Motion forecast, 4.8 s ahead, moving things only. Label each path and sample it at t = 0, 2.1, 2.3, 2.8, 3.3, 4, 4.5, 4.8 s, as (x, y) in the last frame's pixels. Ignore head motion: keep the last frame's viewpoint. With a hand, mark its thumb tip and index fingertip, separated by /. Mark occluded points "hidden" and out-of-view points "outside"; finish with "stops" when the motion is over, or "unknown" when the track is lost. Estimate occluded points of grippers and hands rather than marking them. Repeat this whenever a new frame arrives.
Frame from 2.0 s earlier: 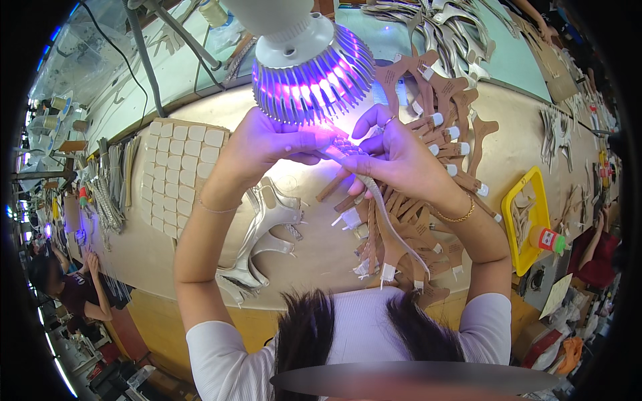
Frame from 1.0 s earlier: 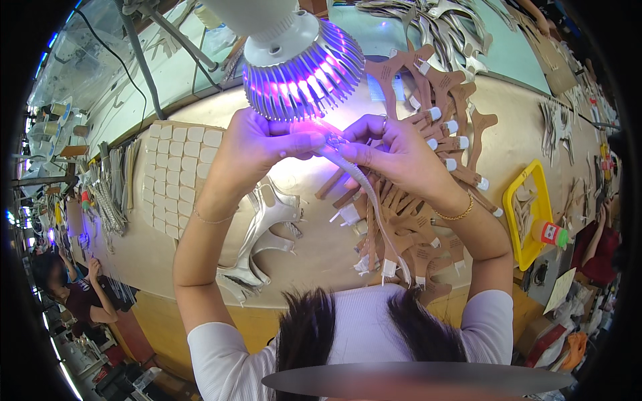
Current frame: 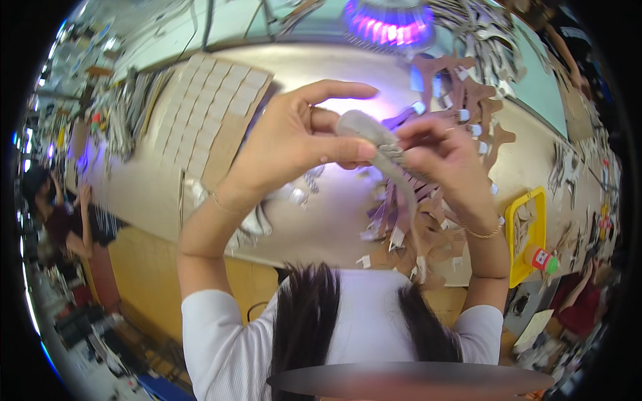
silver braided sandal upper: (401, 184) (279, 170) stops
silver braided sandal upper: hidden (390, 181) (390, 181) (385, 186) (482, 249) (441, 202) (417, 151) (416, 151)
small gray adhesive patch: hidden (230, 112) (234, 103) (250, 104) (330, 117) (372, 107) (368, 90) (371, 91)
left hand: (373, 154)/(368, 98) (236, 109)/(233, 110) (224, 103)/(222, 104) (239, 108)/(239, 95) (317, 119)/(322, 97) (356, 112)/(370, 84) (359, 88)/(363, 79) (358, 87)/(362, 81)
right hand: (408, 154)/(402, 140) (469, 197)/(463, 192) (411, 185)/(423, 179) (385, 158)/(409, 147) (500, 228)/(512, 208) (436, 180)/(433, 172) (391, 109)/(393, 116) (393, 110)/(394, 115)

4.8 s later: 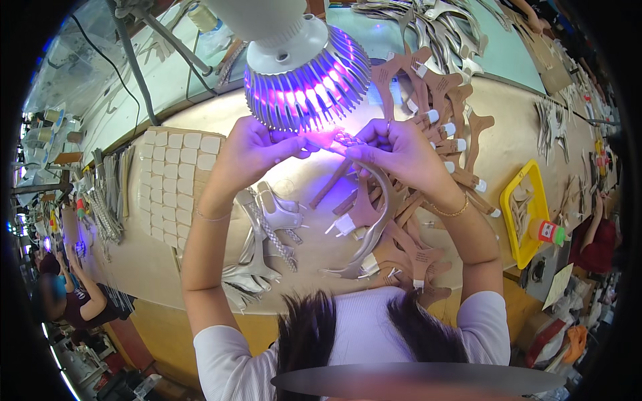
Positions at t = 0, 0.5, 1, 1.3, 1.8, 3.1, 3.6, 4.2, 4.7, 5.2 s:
silver braided sandal upper: (386, 186) (386, 187) (386, 188) (385, 189) (385, 190) (388, 204) (387, 220) (386, 274) (376, 234) (251, 237)
small gray adhesive patch: (320, 137) (321, 139) (320, 140) (320, 141) (316, 142) (310, 152) (313, 169) (326, 214) (307, 117) (228, 209)
left hand: (305, 140)/(308, 128) (304, 142)/(305, 124) (304, 145)/(305, 110) (304, 146)/(305, 111) (312, 147)/(313, 118) (329, 156)/(331, 152) (319, 206)/(318, 202) (315, 330)/(314, 304) (322, 339)/(312, 318) (218, 252)/(212, 240)

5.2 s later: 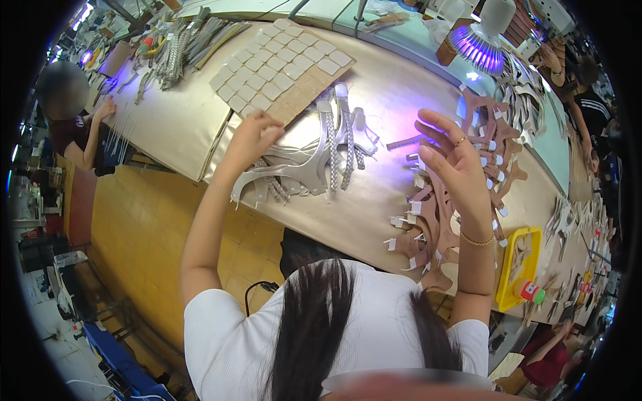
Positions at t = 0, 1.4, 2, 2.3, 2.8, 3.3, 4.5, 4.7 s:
silver braided sandal upper: hidden (424, 145) (527, 267) (558, 314) (460, 158) (456, 155) stops
small gray adhesive patch: hidden (302, 57) (359, 76) (407, 97) (431, 92) (431, 97) stops
left hand: (285, 134)/(285, 122) (294, 55)/(293, 55) (348, 68)/(351, 62) (401, 89)/(406, 79) (424, 89)/(433, 80) (428, 89)/(430, 86) (428, 89)/(432, 81) (429, 89)/(433, 81)
right hand: (421, 151)/(423, 117) (426, 125)/(437, 129) (537, 253)/(558, 239) (559, 318)/(573, 279) (450, 122)/(443, 121) (443, 117)/(437, 123) stops

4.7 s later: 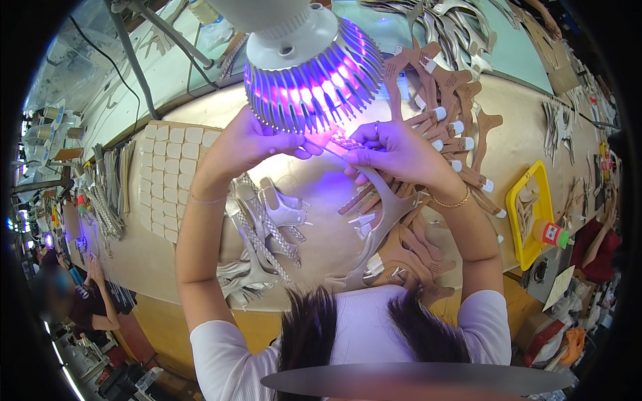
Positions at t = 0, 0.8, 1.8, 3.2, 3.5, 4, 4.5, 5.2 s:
silver braided sandal upper: (386, 195) (385, 195) (387, 201) (389, 234) (269, 352) (178, 370) (256, 243) (256, 243)
small gray adhesive patch: (316, 139) (317, 138) (319, 141) (309, 192) (213, 285) (132, 372) (243, 198) (243, 198)
left hand: (305, 136)/(310, 107) (310, 140)/(313, 112) (315, 137)/(319, 121) (330, 203)/(330, 193) (180, 393)/(174, 369) (145, 369)/(134, 355) (228, 200)/(217, 185) (178, 175)/(177, 170)
right hand: (346, 154)/(348, 159) (346, 154)/(347, 158) (346, 162)/(345, 164) (352, 216)/(350, 203) (389, 254)/(380, 222) (411, 264)/(400, 247) (454, 191)/(451, 181) (390, 196)/(399, 187)

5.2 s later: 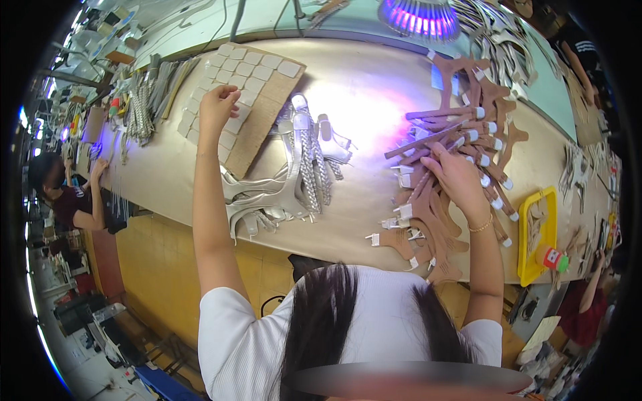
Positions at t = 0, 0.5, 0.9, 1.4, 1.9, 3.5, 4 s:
silver braided sandal upper: (429, 182) (469, 217) (524, 342) (553, 357) (462, 155) (438, 160) (439, 157)
small gray adhesive patch: (289, 68) (289, 69) (290, 73) (285, 62) (350, 71) (393, 83) (393, 81)
left hand: (240, 90)/(239, 89) (285, 73)/(280, 63) (279, 69)/(276, 66) (272, 62)/(271, 62) (331, 69)/(340, 60) (380, 77)/(391, 67) (382, 77)/(393, 66)
right hand: (428, 161)/(436, 158) (474, 198)/(480, 192) (527, 344)/(545, 307) unknown

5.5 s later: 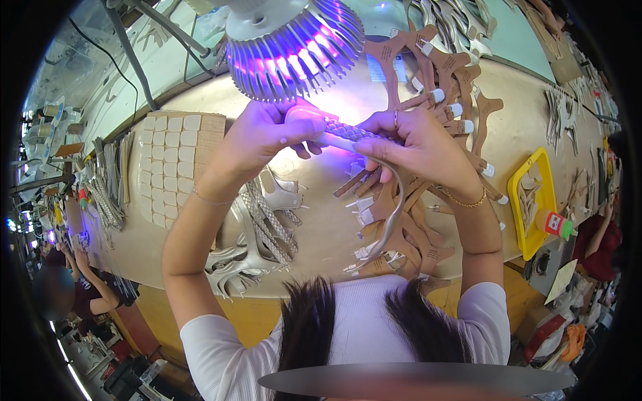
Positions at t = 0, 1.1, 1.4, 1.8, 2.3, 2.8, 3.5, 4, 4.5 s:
silver braided sandal upper: (398, 173) (404, 187) (395, 209) (266, 245) (248, 231) stops
silver braided sandal upper: hidden hidden hidden hidden hidden (403, 168) (424, 176) (531, 295) (501, 274)
small gray adhesive patch: (306, 118) (310, 123) (283, 119) (206, 169) (229, 173) stops
small gray adhesive patch: hidden hidden hidden hidden hidden hidden (192, 161) (186, 159) (160, 167)
left hand: (322, 122)/(324, 120) (330, 175)/(332, 148) (371, 283)/(371, 261) (247, 302)/(247, 283) (184, 213)/(179, 205) (175, 191)/(172, 185) (189, 161)/(184, 164) (178, 161)/(180, 161) (148, 170)/(148, 164)
right hand: (361, 145)/(359, 146) (369, 165)/(365, 158) (352, 213)/(344, 188) (371, 215)/(353, 191) (426, 183)/(426, 172) (388, 143)/(398, 133) (430, 166)/(450, 156) (539, 297)/(572, 254) (501, 274)/(496, 245)

